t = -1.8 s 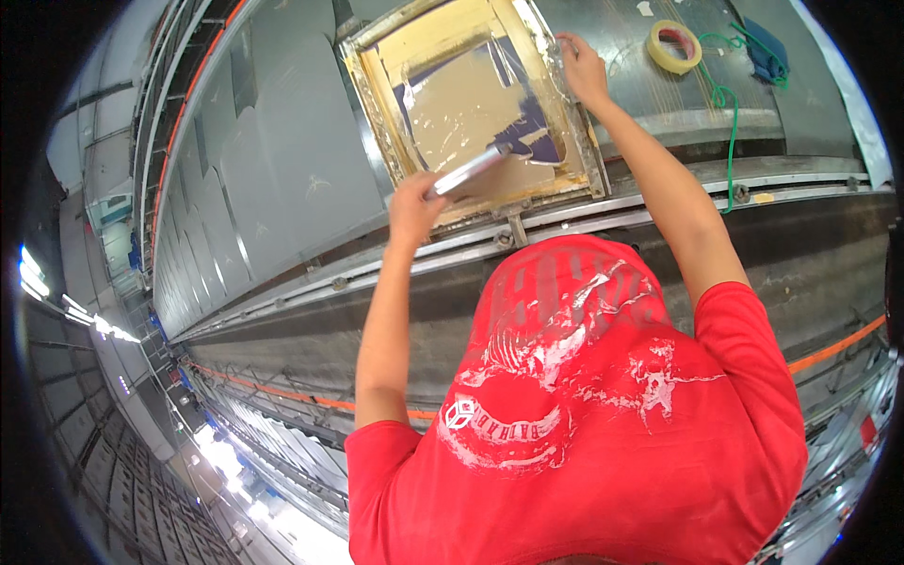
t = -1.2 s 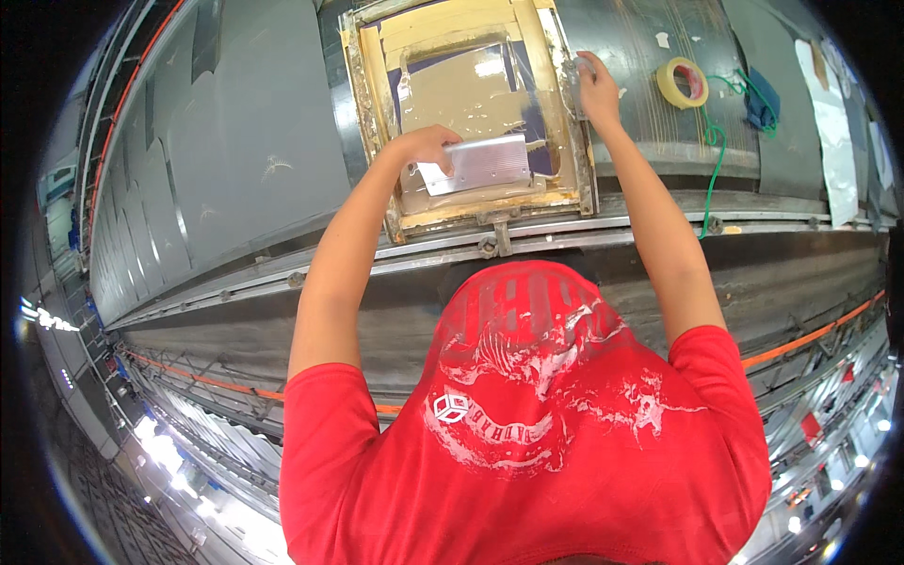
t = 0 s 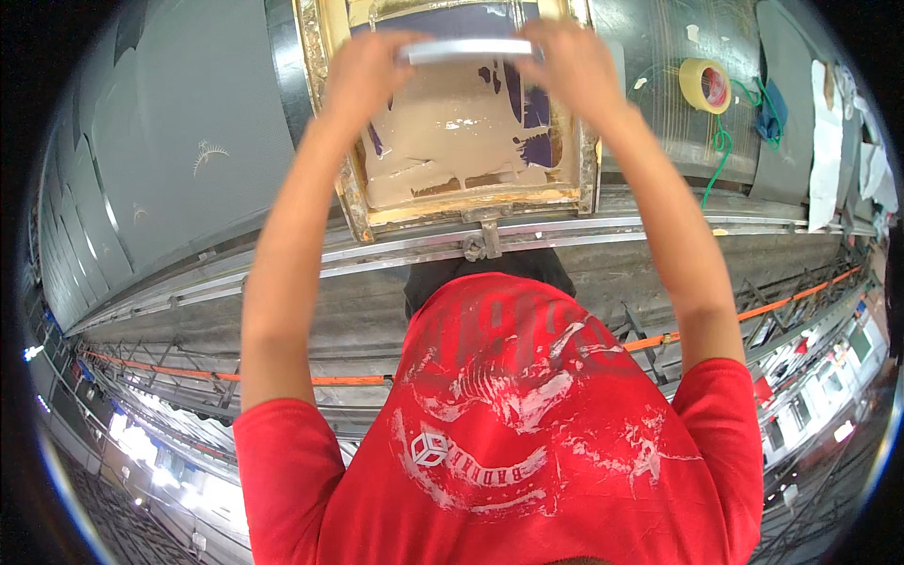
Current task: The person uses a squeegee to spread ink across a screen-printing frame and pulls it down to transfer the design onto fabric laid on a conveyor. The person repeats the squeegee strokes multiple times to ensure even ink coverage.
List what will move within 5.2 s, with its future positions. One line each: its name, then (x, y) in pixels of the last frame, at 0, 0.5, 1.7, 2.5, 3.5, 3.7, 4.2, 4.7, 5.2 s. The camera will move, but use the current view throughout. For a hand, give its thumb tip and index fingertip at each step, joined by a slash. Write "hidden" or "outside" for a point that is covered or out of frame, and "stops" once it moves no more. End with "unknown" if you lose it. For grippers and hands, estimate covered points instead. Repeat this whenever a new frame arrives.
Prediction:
metal-handled squeegee: (468, 51) (472, 152) (476, 6) (482, 170) (487, 153) (479, 148) (487, 145) (497, 162) (474, 198)
yellow screen-printing frame: (455, 82) (455, 82) (455, 82) (455, 82) (557, 53) (572, 61) (575, 61) (501, 57) (445, 61)
left hand: (407, 71)/(427, 42) (424, 175)/(440, 144) (418, 31)/(425, 7) (438, 182)/(445, 158) (478, 185)/(481, 169) (474, 185)/(477, 166) (484, 183)/(486, 163) (476, 175)/(479, 149) (426, 204)/(445, 180)
right hand: (527, 66)/(523, 41) (526, 171)/(518, 141) (529, 23)/(534, 1) (556, 147)/(558, 118) (682, 63)/(685, 63) (692, 69)/(690, 74) (697, 72)/(695, 75) (646, 44)/(643, 42) (605, 15)/(594, 10)

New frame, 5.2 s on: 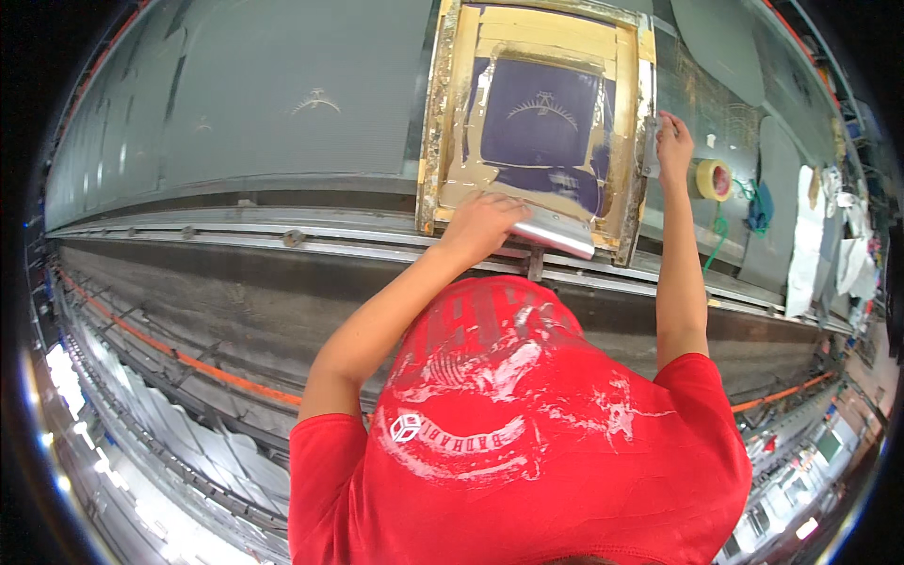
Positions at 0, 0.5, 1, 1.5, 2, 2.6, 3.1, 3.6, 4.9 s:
metal-handled squeegee: (545, 230) (311, 155) (347, 168) (357, 203) (344, 169) (354, 214) (379, 106) (375, 139) (397, 60)
yellow screen-printing frame: (541, 120) (388, 97) (376, 101) (377, 102) (378, 102) (373, 112) (365, 98) stops
left hand: (501, 226)/(526, 209) (310, 192)/(303, 180) (327, 194)/(328, 177) (315, 213)/(338, 188) (312, 191)/(321, 166) (321, 225)/(335, 204) (342, 114)/(359, 96) (342, 144)/(359, 125) (361, 71)/(375, 59)
right hand: (662, 118)/(654, 113) (513, 78)/(509, 75) (476, 91)/(474, 86) (468, 91)/(466, 85) (485, 85)/(483, 79) (489, 93)/(488, 89) (455, 89)/(470, 75) (408, 154)/(405, 129) (423, 76)/(429, 61)

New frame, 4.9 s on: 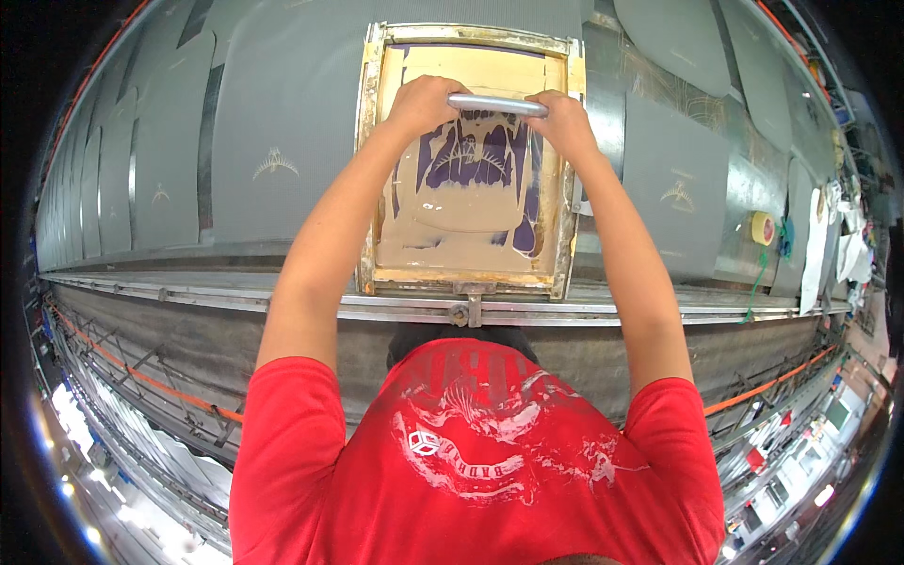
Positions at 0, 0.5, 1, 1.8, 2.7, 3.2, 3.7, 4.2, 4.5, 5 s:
metal-handled squeegee: (494, 106) (477, 232) (486, 158) (470, 236) (305, 253) (304, 139) (298, 178) (302, 223) (305, 134) (305, 218)
yellow screen-printing frame: (472, 155) (472, 155) (472, 155) (455, 151) (300, 162) stops
left hand: (451, 117)/(465, 102) (437, 232)/(453, 213) (443, 160)/(458, 145) (423, 251)/(441, 226) (277, 264)/(285, 240) (273, 153)/(289, 133) (269, 188)/(283, 169) (271, 229)/(284, 210) (269, 152)/(286, 133) (274, 229)/(286, 209)
right hand: (527, 129)/(529, 110) (520, 243)/(513, 217) (524, 174)/(521, 150) (583, 130)/(583, 128) (405, 143)/(415, 139) (332, 149)/(331, 127) (328, 183)/(323, 161) (331, 238)/(324, 212) (333, 145)/(335, 126) (336, 237)/(327, 209)

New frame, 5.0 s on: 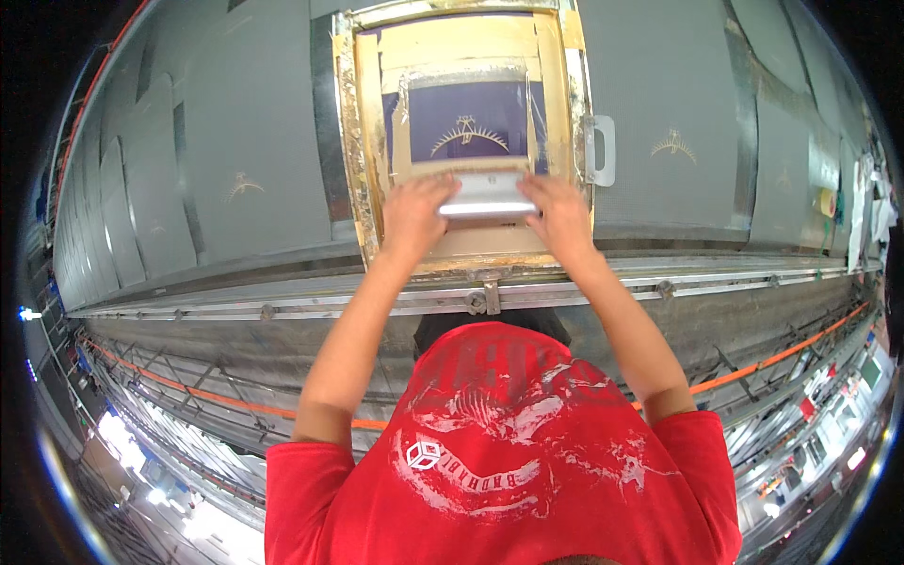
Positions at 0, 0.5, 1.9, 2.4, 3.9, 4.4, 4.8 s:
metal-handled squeegee: (487, 196) (483, 211) (292, 154) (302, 224) (311, 229) (301, 237) (209, 261)
yellow screen-printing frame: (468, 133) (471, 120) (289, 162) (289, 162) (289, 162) (306, 149) (196, 195)
left hand: (438, 211)/(455, 187) (441, 226)/(459, 200) (260, 178)/(271, 153) (273, 234)/(282, 215) (284, 242)/(291, 220) (284, 256)/(282, 232) (199, 277)/(198, 259)
right hand: (531, 217)/(522, 185) (600, 102)/(599, 96) (311, 140)/(318, 107) (338, 231)/(321, 206) (341, 235)/(334, 210) (389, 92)/(397, 84) (228, 162)/(237, 155)

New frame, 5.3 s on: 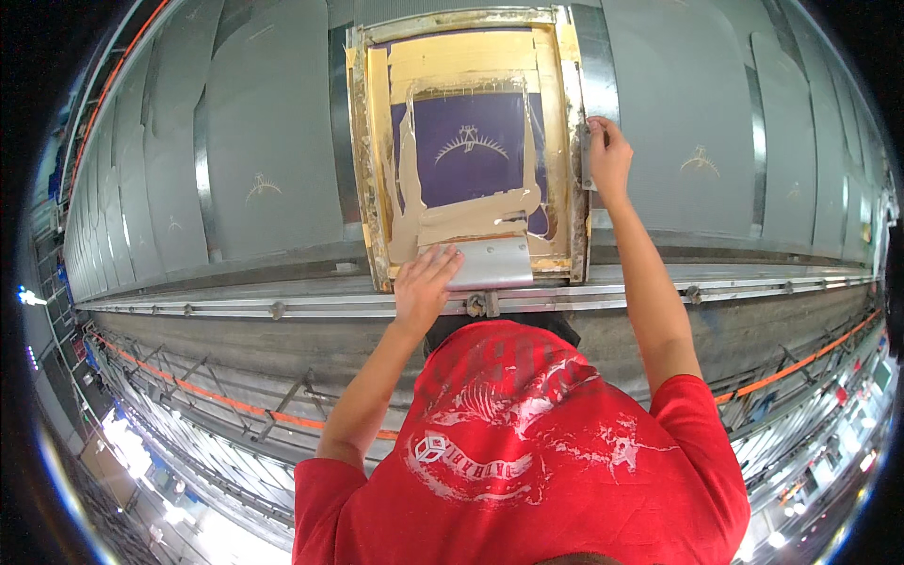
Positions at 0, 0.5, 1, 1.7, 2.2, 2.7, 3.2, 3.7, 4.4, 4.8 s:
metal-handled squeegee: (483, 264) (483, 124) (488, 213) (488, 213) (482, 106) (485, 214) (419, 227) (303, 250) (283, 144) (297, 228)
yellow screen-printing frame: (469, 144) (470, 144) (470, 144) (470, 144) (470, 144) (470, 144) (391, 148) (284, 176) stops
left hand: (443, 283)/(460, 254) (435, 141)/(454, 117) (444, 220)/(462, 196) (445, 226)/(462, 200) (440, 119)/(456, 99) (449, 229)/(460, 207) (384, 250)/(392, 225) (284, 272)/(286, 252) (266, 171)/(272, 149) (278, 237)/(282, 219)
right hand: (594, 122)/(591, 120) (530, 113)/(535, 86) (532, 223)/(523, 198) (534, 222)/(524, 197) (527, 119)/(521, 101) (580, 159)/(586, 142) (516, 105)/(520, 101) (366, 136)/(372, 133) (299, 152)/(306, 129) (322, 236)/(315, 218)

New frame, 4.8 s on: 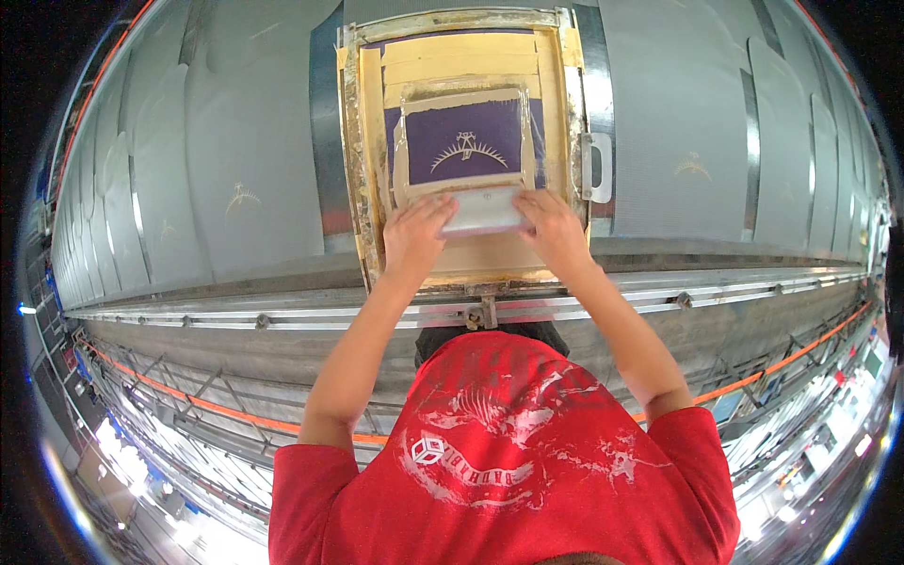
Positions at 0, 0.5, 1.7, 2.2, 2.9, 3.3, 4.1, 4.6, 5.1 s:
metal-handled squeegee: (482, 210) (480, 139) (485, 219) (433, 235) (292, 279) (280, 196) (274, 181) (284, 237) (278, 152)
yellow screen-printing frame: (465, 147) (465, 147) (465, 147) (402, 144) (280, 179) (267, 184) stops
left hand: (439, 220)/(457, 196) (433, 158)/(450, 133) (445, 237)/(458, 213) (397, 254)/(403, 228) (274, 292)/(274, 272) (257, 217)/(260, 196) (252, 202)/(257, 183) (262, 246)/(266, 228) (254, 163)/(265, 146)
right hand: (522, 223)/(519, 201) (522, 155)/(519, 133) (558, 194)/(566, 167) (548, 110)/(549, 103) (363, 139)/(370, 133) (309, 160)/(318, 132) (298, 194)/(294, 170) (313, 249)/(303, 224) (300, 155)/(299, 136)

